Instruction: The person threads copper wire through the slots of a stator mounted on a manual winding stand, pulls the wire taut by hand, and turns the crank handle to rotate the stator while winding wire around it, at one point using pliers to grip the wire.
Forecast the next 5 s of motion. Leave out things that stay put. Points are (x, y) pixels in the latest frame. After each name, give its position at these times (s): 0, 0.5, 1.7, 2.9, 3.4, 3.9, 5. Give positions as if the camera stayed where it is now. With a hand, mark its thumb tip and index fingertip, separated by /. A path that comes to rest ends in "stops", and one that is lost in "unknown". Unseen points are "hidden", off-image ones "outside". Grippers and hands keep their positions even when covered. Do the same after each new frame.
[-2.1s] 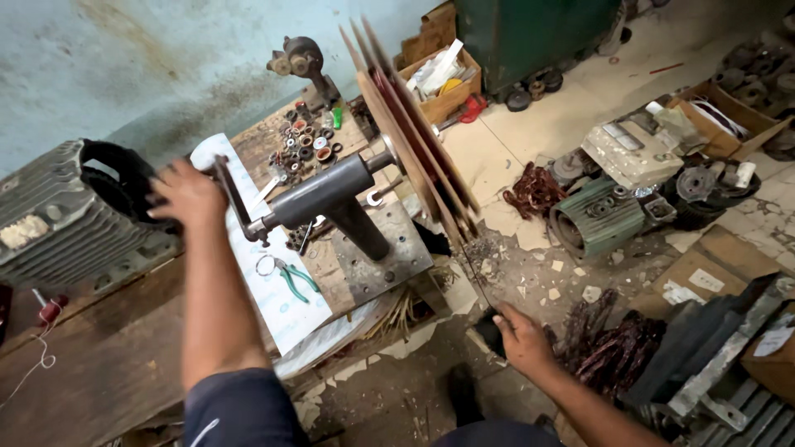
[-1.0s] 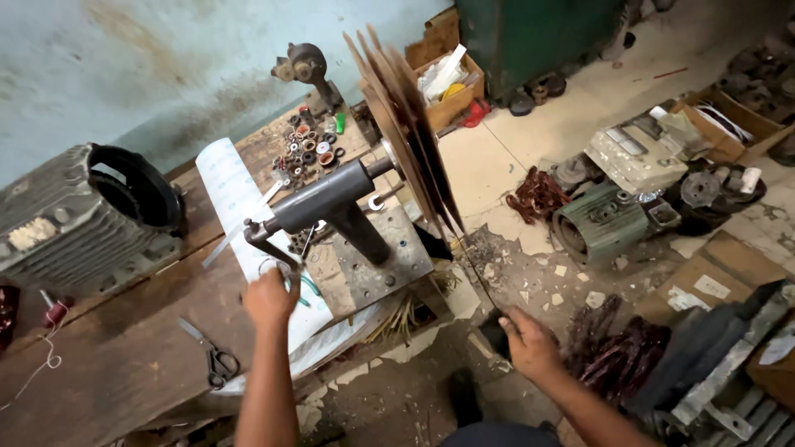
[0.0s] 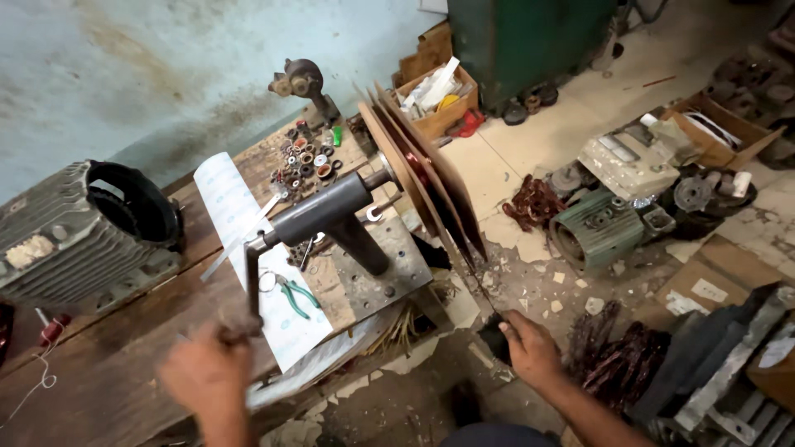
metal crank handle: (252, 288) (260, 249) (227, 269) (257, 231) (275, 262) stops
slotted wooden coil former: (425, 178) (409, 140) (420, 164) (425, 175) (402, 140) (411, 158) (414, 169)
small black pad: (494, 338) (493, 333) (493, 338) (486, 321) (485, 321) (479, 312) (485, 334)
copper wire strands: (482, 289) (469, 266) (473, 276) (474, 273) (465, 268) (459, 260) (478, 247)
left hand: (239, 330)/(229, 330) (277, 244)/(268, 256) (185, 285)/(179, 303) (247, 209)/(241, 215) (301, 279)/(276, 267) (319, 304)/(275, 267) (480, 260)/(480, 250)
right hand: (502, 326)/(502, 316) (500, 319)/(498, 308) (500, 323)/(500, 308) (493, 311)/(491, 299) (485, 302)/(482, 290) (469, 290)/(462, 277) (474, 306)/(469, 299)

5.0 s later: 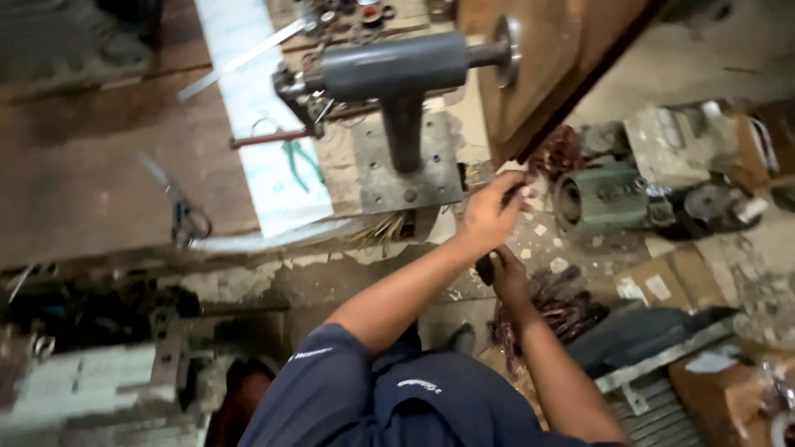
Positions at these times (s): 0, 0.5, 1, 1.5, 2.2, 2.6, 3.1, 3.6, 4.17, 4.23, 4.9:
green-handled pliers: (297, 158) (297, 158) (297, 158) (391, 178) (541, 210) (510, 197) (539, 203) (541, 192) (525, 185) (525, 184) (536, 215)
small black pad: (486, 268) (573, 237) (475, 210) (378, 183) stops
copper wire strands: (522, 180) (498, 167) hidden hidden (504, 177) (496, 166) (494, 159) (501, 161) (502, 161) (501, 160) (505, 167)
left hand: (521, 195)/(524, 184) (507, 172)/(506, 164) (537, 182)/(536, 159) (514, 207)/(523, 193) (495, 193)/(502, 183) (494, 193)/(497, 184) (489, 191)/(498, 172) (491, 190)/(501, 168) (492, 190)/(501, 169) (491, 189)/(501, 169) (493, 198)/(506, 175)
right hand: (487, 238)/(483, 228) (578, 223)/(585, 207) (347, 191)/(341, 178) (300, 182)/(308, 159) (516, 234)/(519, 226) (489, 211)/(488, 203) (521, 211)/(527, 205) (547, 213)/(554, 201) (529, 201)/(544, 194) (526, 201)/(543, 192) (516, 228)/(513, 220)

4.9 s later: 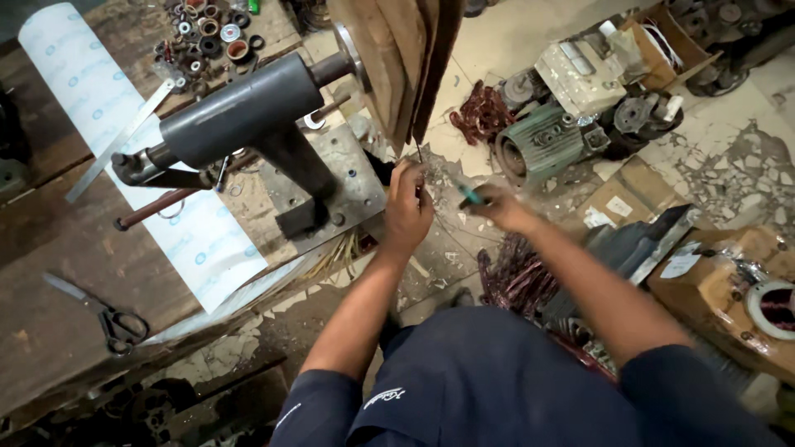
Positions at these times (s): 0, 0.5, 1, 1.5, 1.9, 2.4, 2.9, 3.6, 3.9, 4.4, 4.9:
slotted wooden coil former: (404, 65) (404, 65) (404, 65) (404, 65) (404, 65) (404, 65) (404, 65) (404, 65) (404, 65) (391, 27) (382, 16)
green-handled pliers: (467, 192) (474, 199) (536, 205) (556, 202) (524, 224) (339, 271) (223, 226) stops
copper wire strands: (420, 156) (417, 166) hidden hidden hidden hidden (427, 217) (451, 222) outside outside outside
left hand: (421, 190)/(423, 165) (423, 192)/(423, 174) (404, 200)/(403, 191) (408, 197)/(407, 193) (412, 199)/(411, 193) (425, 254)/(426, 234) (411, 261)/(407, 245) (469, 300)/(464, 288) (389, 105)/(370, 43) outside outside
right hand: (455, 211)/(451, 203) (461, 216)/(460, 208) (523, 215)/(527, 207) (544, 209)/(550, 199) (512, 240)/(521, 236) (377, 299)/(359, 274) (299, 270)/(290, 245) (442, 132)/(419, 122) outside outside unknown

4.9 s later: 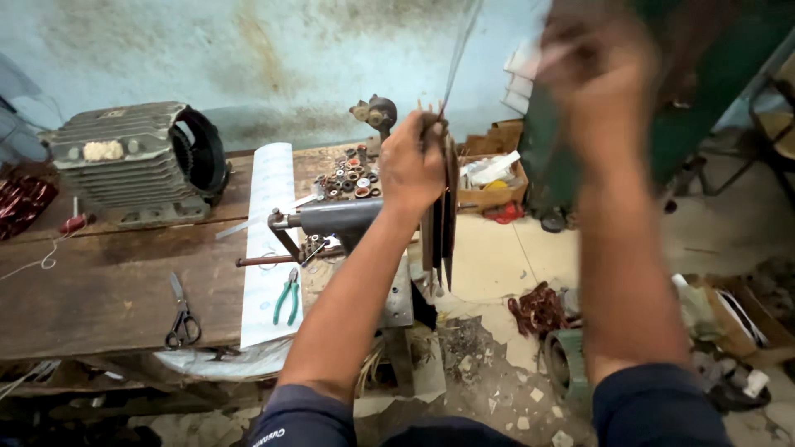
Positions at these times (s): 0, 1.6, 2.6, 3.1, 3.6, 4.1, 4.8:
copper wire strands: (452, 75) (459, 77) (448, 98) stops
left hand: (436, 130)/(436, 126) (440, 114)/(439, 114) (435, 128)/(437, 129) stops
right hand: (553, 49)/(581, 9) (596, 93)/(621, 74) (468, 217)/(468, 210) (470, 195)/(478, 181) (510, 210)/(518, 193) (523, 223)/(517, 215) (592, 285)/(592, 286)

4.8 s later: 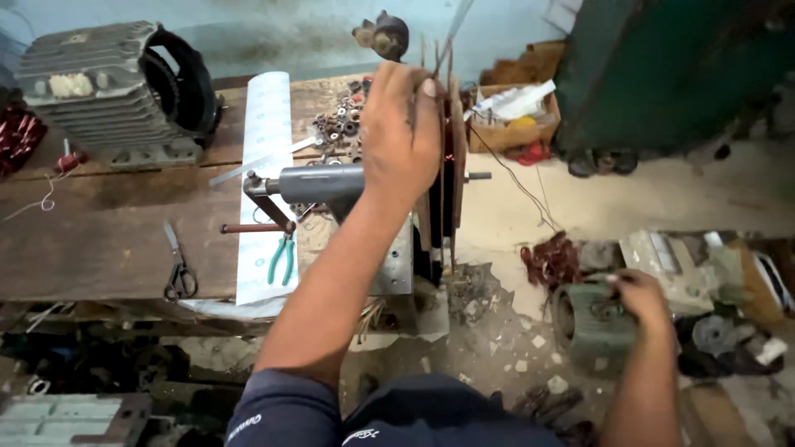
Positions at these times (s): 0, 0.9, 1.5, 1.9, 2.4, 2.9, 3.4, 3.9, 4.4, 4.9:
copper wire strands: (447, 43) (440, 40) (449, 33) (482, 35) (470, 48) (458, 32) outside outside (416, 4) outside
left hand: (424, 84)/(427, 87) (422, 74)/(427, 74) (429, 75)/(431, 77) (430, 119)/(436, 111) (428, 123)/(433, 115) (426, 105)/(428, 102) (458, 46)/(460, 51) (454, 46)/(455, 52) (418, 35)/(432, 44) (406, 38)/(421, 43)
right hand: (610, 261)/(611, 262) (537, 181)/(528, 171) (634, 218)/(644, 208) (470, 117)/(469, 97) (467, 83)/(471, 75) (526, 111)/(543, 66) (501, 191)/(497, 172) (479, 180)/(492, 179) (458, 88)/(454, 79) (433, 107)/(425, 92)

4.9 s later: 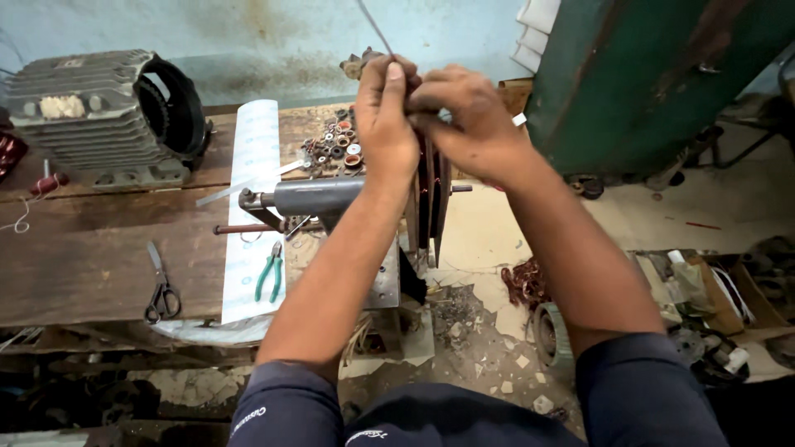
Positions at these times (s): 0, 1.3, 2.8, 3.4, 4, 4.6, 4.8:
slotted wooden coil former: (430, 192) (430, 192) (416, 166) (442, 207) (425, 187) stops
copper wire strands: (376, 30) (456, 3) (518, 30) (488, 46) (420, 29) outside outside
left hand: (394, 69)/(407, 73) (442, 41)/(441, 54) (503, 47)/(505, 60) (452, 94)/(455, 81) (422, 84)/(421, 86) (423, 36)/(423, 37) (433, 31)/(433, 21)
right hand: (418, 125)/(411, 112) (493, 140)/(493, 123) (392, 221)/(386, 187) (514, 188)/(513, 167) (464, 135)/(458, 127) (432, 47)/(428, 44) (436, 29)/(422, 16)

